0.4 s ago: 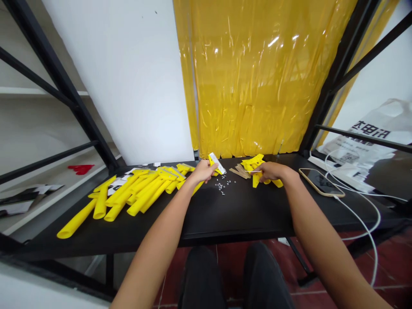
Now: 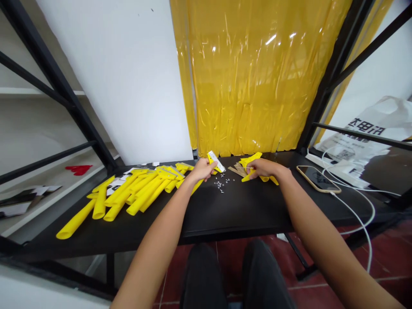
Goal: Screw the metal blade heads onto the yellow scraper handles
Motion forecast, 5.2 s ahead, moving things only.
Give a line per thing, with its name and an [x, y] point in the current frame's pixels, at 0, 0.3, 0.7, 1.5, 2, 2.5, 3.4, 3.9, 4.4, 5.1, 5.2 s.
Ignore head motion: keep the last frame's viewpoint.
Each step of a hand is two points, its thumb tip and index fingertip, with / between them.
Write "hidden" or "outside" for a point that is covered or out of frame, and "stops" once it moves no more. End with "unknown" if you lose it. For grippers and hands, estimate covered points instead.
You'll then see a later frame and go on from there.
yellow clamp plate: [248, 176] [249, 142] [220, 156] [218, 160] [218, 159] [220, 157] [217, 162] [217, 163] [214, 163] [218, 163] [220, 164]
small screwdriver: [255, 151] [256, 133] [228, 150] [224, 156] [223, 155] [225, 153] [222, 157] [223, 158] [228, 166] [227, 152] [226, 152]
right hand: [250, 179]/[249, 175] [249, 145]/[252, 144] [220, 160]/[221, 158] [218, 163]/[217, 160] [218, 162]/[220, 161] [220, 160]/[222, 158] [217, 164]/[219, 161] [217, 166]/[220, 164] [229, 178]/[227, 174] [222, 163]/[221, 163] [221, 162]/[219, 161]

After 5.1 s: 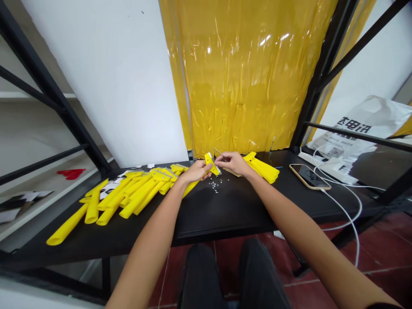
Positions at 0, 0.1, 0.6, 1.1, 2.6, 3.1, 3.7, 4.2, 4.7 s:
metal blade: [214, 162] [214, 162] [212, 162] [210, 161] hidden hidden [219, 160] [211, 156] [203, 152]
yellow clamp plate: [211, 164] [213, 164] [213, 164] [207, 164] [216, 168] [216, 168] [216, 162] [212, 160] [202, 155]
small screwdriver: [220, 153] [219, 152] [220, 152] [223, 167] [221, 157] [221, 155] [222, 153] [223, 152] [220, 167]
left hand: [215, 165]/[211, 173] [218, 166]/[213, 174] [215, 167]/[213, 172] [208, 166]/[207, 171] [218, 170]/[215, 176] [218, 171]/[215, 176] [215, 163]/[210, 153] [210, 164]/[213, 159] [209, 160]/[206, 163]
right hand: [216, 163]/[215, 163] [214, 162]/[213, 162] [216, 160]/[215, 161] [228, 179]/[227, 178] [214, 164]/[216, 165] [212, 165]/[216, 163] [215, 162]/[217, 164] [218, 156]/[218, 163] [223, 175]/[222, 175]

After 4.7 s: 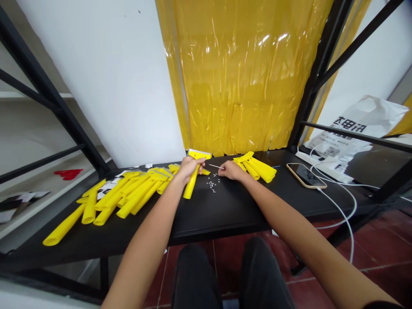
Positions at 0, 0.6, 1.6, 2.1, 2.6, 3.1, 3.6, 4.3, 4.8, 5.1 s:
yellow scraper handle: [192, 178] [195, 180] [194, 178] [192, 176] [189, 176] [189, 176] [189, 179] [189, 170] [190, 170] [190, 176]
metal blade: [200, 152] [203, 153] [202, 152] [194, 150] [196, 151] [195, 151] [194, 154] [190, 144] [193, 146] [195, 150]
yellow clamp plate: [200, 155] [202, 157] [202, 157] [194, 154] [195, 154] [194, 154] [193, 157] [191, 148] [193, 149] [194, 153]
small screwdriver: [218, 167] [219, 151] [217, 149] [212, 158] [214, 157] [215, 155] [214, 159] [212, 153] [212, 154] [214, 157]
left hand: [206, 160]/[203, 163] [212, 161]/[210, 163] [209, 161]/[207, 164] [202, 157]/[199, 158] [199, 159]/[198, 161] [199, 160]/[198, 162] [200, 162]/[198, 165] [195, 152]/[196, 158] [196, 152]/[196, 155] [198, 157]/[197, 160]
right hand: [221, 175]/[220, 175] [213, 159]/[213, 159] [217, 154]/[214, 155] [215, 161]/[209, 159] [216, 160]/[214, 155] [216, 157]/[216, 152] [215, 159]/[215, 159] [214, 155]/[215, 153] [216, 154]/[216, 160] [215, 157]/[216, 162]

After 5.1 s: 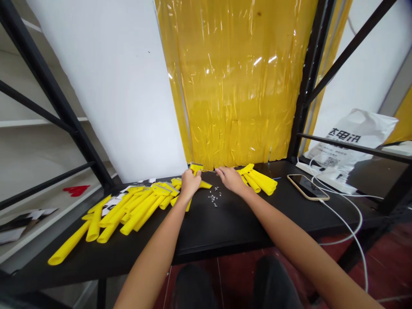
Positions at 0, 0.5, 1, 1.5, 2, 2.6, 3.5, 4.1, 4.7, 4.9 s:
metal blade: [197, 164] [199, 168] [199, 168] [198, 168] [202, 169] [201, 166] [202, 163] [207, 161] stops
yellow clamp plate: [196, 167] [198, 172] [198, 172] [198, 171] [201, 172] [200, 171] [202, 168] [206, 165] stops
small screwdriver: [215, 171] [215, 174] [215, 177] [214, 175] [217, 176] [219, 189] [222, 172] [220, 163] stops
right hand: [216, 171]/[217, 175] [215, 174]/[218, 176] [216, 177]/[218, 177] [216, 177]/[217, 179] [219, 177]/[219, 182] [223, 197]/[221, 196] [220, 179]/[221, 180] [216, 171]/[216, 171] stops

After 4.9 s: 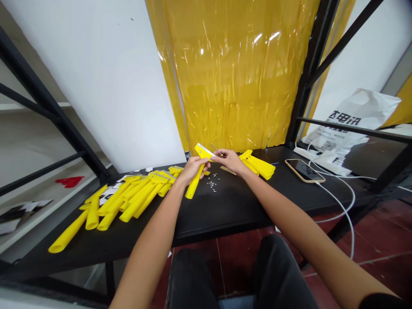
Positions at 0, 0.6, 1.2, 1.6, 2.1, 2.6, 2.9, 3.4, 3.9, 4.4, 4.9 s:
metal blade: [206, 149] [211, 153] [198, 152] [204, 153] hidden hidden hidden [200, 155] [199, 155] [199, 155] [207, 155]
yellow clamp plate: [203, 153] [210, 156] [196, 155] [203, 157] [208, 156] [210, 158] [212, 160] [200, 158] [198, 159] [198, 159] [206, 158]
small screwdriver: [218, 152] [221, 149] [216, 172] [220, 154] [215, 152] [215, 153] [216, 154] [213, 166] [216, 174] [215, 174] [218, 150]
left hand: [210, 160]/[209, 165] [214, 167]/[216, 156] [199, 155]/[197, 156] [204, 157]/[199, 158] [214, 160]/[209, 161] [215, 164]/[210, 163] [215, 167]/[210, 164] [200, 161]/[196, 160] [200, 160]/[194, 160] [200, 160]/[195, 159] [209, 161]/[203, 160]
right hand: [211, 159]/[213, 158] [214, 155]/[219, 160] [219, 180]/[219, 179] [218, 163]/[218, 163] [211, 159]/[212, 159] [211, 160]/[213, 160] [210, 162]/[216, 162] [214, 169]/[214, 170] [218, 183]/[218, 182] [214, 181]/[213, 181] [212, 159]/[211, 157]

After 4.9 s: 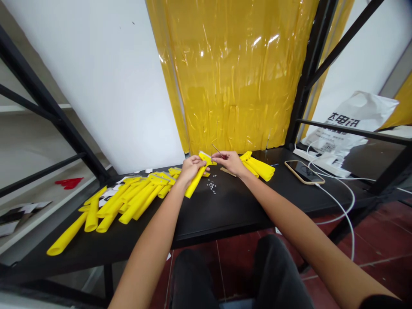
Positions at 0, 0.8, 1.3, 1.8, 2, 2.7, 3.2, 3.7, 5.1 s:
yellow clamp plate: [206, 159] [210, 158] [211, 159] [208, 158] [202, 156] [202, 157] [200, 157] stops
small screwdriver: [218, 151] [216, 154] [217, 154] [213, 151] [213, 157] stops
left hand: [209, 162]/[203, 161] [216, 163]/[210, 161] [216, 164]/[210, 162] [209, 161]/[204, 160] [203, 158]/[198, 158] [203, 159]/[200, 159] [200, 159]/[197, 158] [200, 160]/[198, 159] [197, 159]/[195, 157]

